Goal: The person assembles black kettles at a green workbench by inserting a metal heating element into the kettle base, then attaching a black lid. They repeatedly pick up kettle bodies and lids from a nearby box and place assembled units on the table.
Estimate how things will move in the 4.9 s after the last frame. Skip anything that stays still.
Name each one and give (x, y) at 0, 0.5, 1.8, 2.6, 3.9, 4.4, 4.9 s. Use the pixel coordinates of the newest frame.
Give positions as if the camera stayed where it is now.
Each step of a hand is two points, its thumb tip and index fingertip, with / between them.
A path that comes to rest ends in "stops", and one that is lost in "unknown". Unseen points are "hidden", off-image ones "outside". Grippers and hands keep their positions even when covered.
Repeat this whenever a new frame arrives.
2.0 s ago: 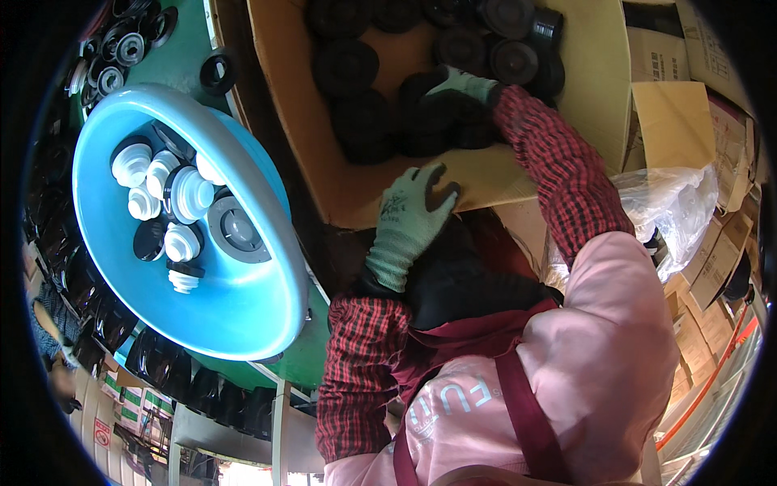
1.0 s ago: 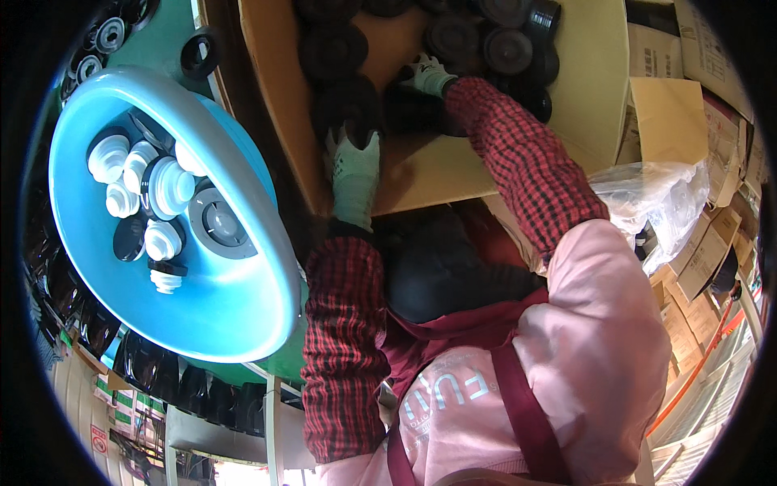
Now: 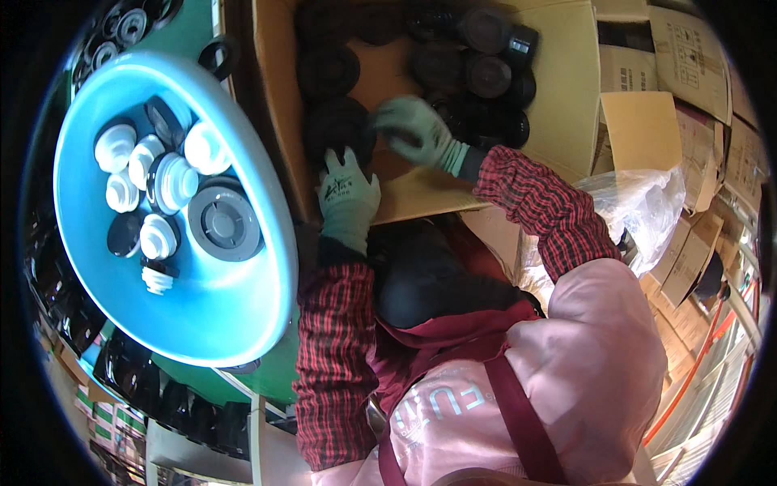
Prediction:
tall stack of black round lids: (338, 129) (342, 126) (325, 441) (226, 377) (217, 407) stops
left hand: (369, 170)/(343, 149) (366, 159)/(332, 134) (349, 478)/(310, 441) (241, 394)/(220, 383) (308, 374)/(298, 361) (327, 355)/(316, 347) (334, 359)/(318, 348)
right hand: (387, 142)/(374, 124) (352, 93)/(353, 102) (307, 321)/(289, 319) (251, 327)/(249, 331) (480, 117)/(463, 118) (488, 36)/(530, 39) (502, 42)/(528, 36)

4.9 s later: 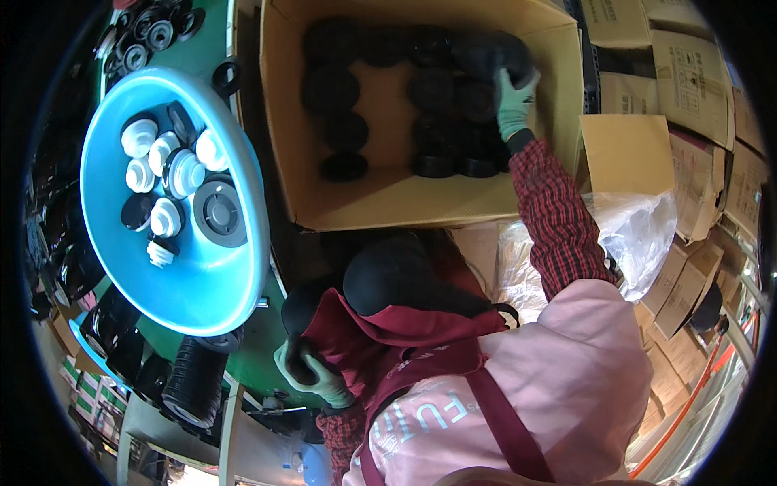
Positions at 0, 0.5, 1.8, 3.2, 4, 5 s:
tall stack of black round lids: (329, 90) (329, 90) (329, 90) (341, 102) (347, 101) (473, 125)
left hand: (306, 348)/(293, 336) (382, 198)/(371, 164) (401, 213)/(384, 184) (364, 155)/(329, 140) (343, 124)/(335, 117) (467, 184)/(402, 119)
right hand: (492, 68)/(519, 62) (376, 55)/(406, 26) (464, 121)/(473, 106) (373, 94)/(370, 78) (363, 59)/(380, 44) (470, 100)/(461, 89)

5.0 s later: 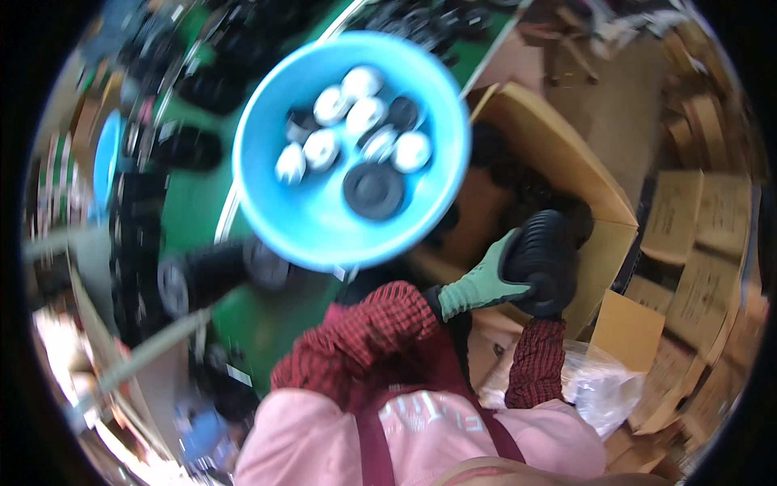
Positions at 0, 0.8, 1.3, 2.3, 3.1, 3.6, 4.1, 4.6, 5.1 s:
tall stack of black round lids: (541, 261) (278, 323) (278, 316) (286, 280) (271, 290) (247, 327) stops
glossy black kettle body: hidden (153, 315) (153, 315) (153, 315) (153, 315) (129, 280) (197, 377) (289, 438) (326, 444)
left hand: (527, 291)/(511, 230) (281, 370)/(269, 343) (253, 347)/(256, 320) (262, 318)/(276, 288) (248, 312)/(257, 298) (157, 274)/(151, 272) (199, 408)/(195, 393) (268, 448)/(245, 435) (299, 432)/(292, 408)
right hand: (549, 245)/(547, 234) (301, 276)/(295, 272) (316, 297)/(311, 291) (315, 283)/(315, 257) (267, 343)/(243, 316) (286, 377)/(267, 352) (280, 410)/(236, 400) (343, 433)/(332, 413) (377, 432)/(363, 406)

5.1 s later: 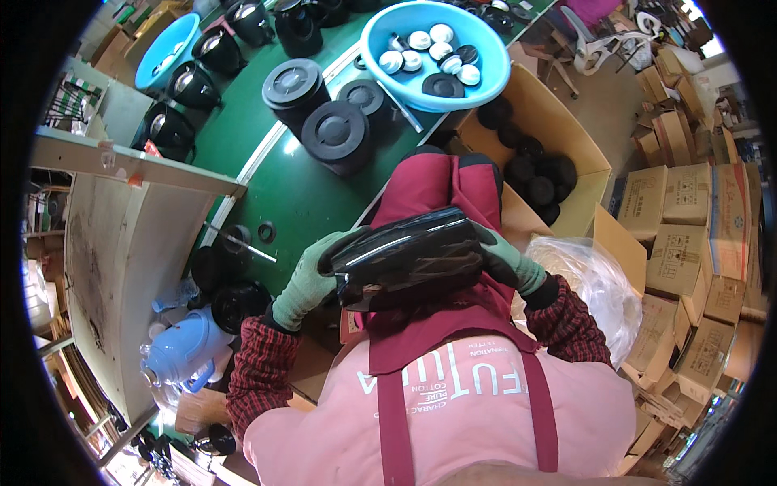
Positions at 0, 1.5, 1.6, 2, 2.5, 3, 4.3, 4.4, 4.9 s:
glossy black kettle body: (407, 259) (370, 233) (372, 234) (404, 221) (411, 225) (414, 236) (421, 217) (419, 233) (424, 223)
black round lid: hidden (426, 194) (429, 196) (454, 193) (476, 195) (481, 205) (497, 194) (484, 221) (497, 215)
right hand: (463, 238)/(442, 223) (429, 252)/(424, 154) (433, 253)/(428, 154) (445, 253)/(448, 161) (483, 185)/(451, 159) (483, 188)/(448, 171) (496, 217)/(488, 166) (477, 199)/(455, 181) (499, 206)/(480, 169)

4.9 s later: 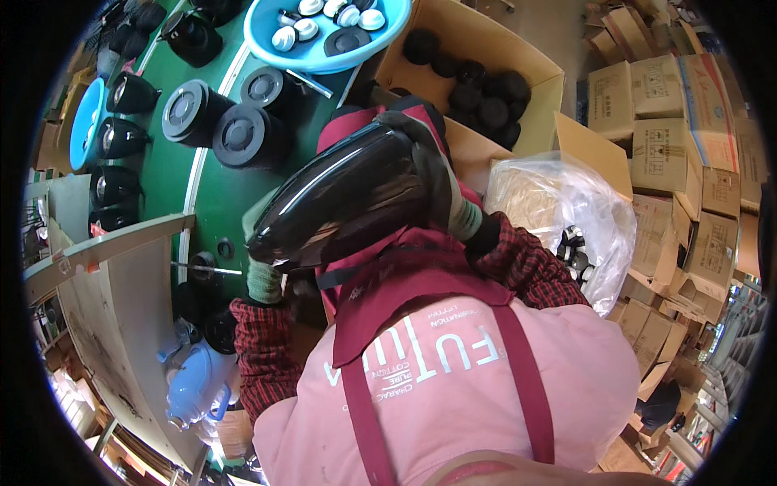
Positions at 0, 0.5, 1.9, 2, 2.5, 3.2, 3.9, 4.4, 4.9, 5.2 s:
glossy black kettle body: (344, 198) (390, 160) (413, 165) (415, 152) (393, 187) (406, 177) (381, 211) (369, 204) (372, 170) (388, 175)
black round lid: (419, 164) hidden hidden hidden hidden hidden hidden hidden hidden (391, 139)
left hand: (299, 232)/(291, 203) (371, 220)/(306, 149) (414, 225)/(368, 172) (423, 226)/(361, 179) (428, 228)/(394, 199) (414, 230)/(350, 167) (368, 214)/(360, 185) (367, 214)/(355, 173) (324, 177)/(323, 161) (390, 187)/(353, 125)
right hand: (415, 154)/(387, 119) (458, 133)/(414, 116) (463, 112)/(419, 115) (471, 102)/(439, 95) (446, 152)/(393, 149) (456, 152)/(418, 136) (425, 169)/(422, 152) (376, 211)/(378, 170) (405, 210)/(390, 176) (431, 213)/(413, 206)

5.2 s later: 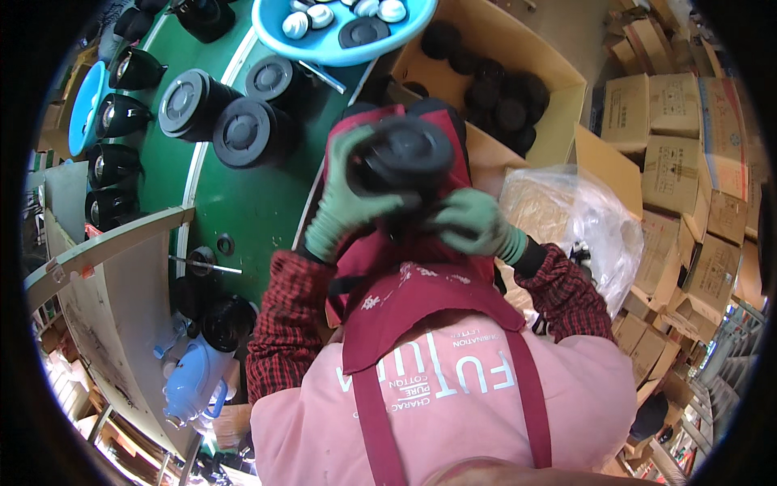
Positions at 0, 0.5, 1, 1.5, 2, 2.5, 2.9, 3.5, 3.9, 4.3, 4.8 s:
glossy black kettle body: (404, 188) (407, 195) (402, 192) (403, 206) stops
black round lid: (410, 148) (402, 161) (399, 162) (406, 169) (406, 169) (406, 169) (406, 169) (406, 169) (406, 169) (406, 169) (412, 164)
metal T-handle socket wrench: (319, 77) (319, 77) (323, 70) (415, 132) (415, 144) (409, 147) (375, 158) (410, 160) (395, 155) (395, 151) (363, 79)
left hand: (405, 198)/(368, 127) (395, 206)/(373, 147) (394, 202)/(367, 146) (392, 132)/(387, 123) (378, 144)/(378, 133) (390, 97)/(385, 81) (373, 162)/(372, 163) (368, 173)/(382, 155) (372, 171)/(396, 157) (388, 161)/(410, 155) (404, 225)/(394, 161)
right hand: (445, 227)/(427, 220) (387, 38)/(375, 48) (338, 86)/(345, 74) (432, 141)/(416, 128) (438, 94)/(413, 100) (376, 134)/(366, 115) (340, 136)/(345, 132) (414, 180)/(429, 177) (400, 191)/(418, 192) (377, 182)/(382, 194) (366, 99)/(378, 93)

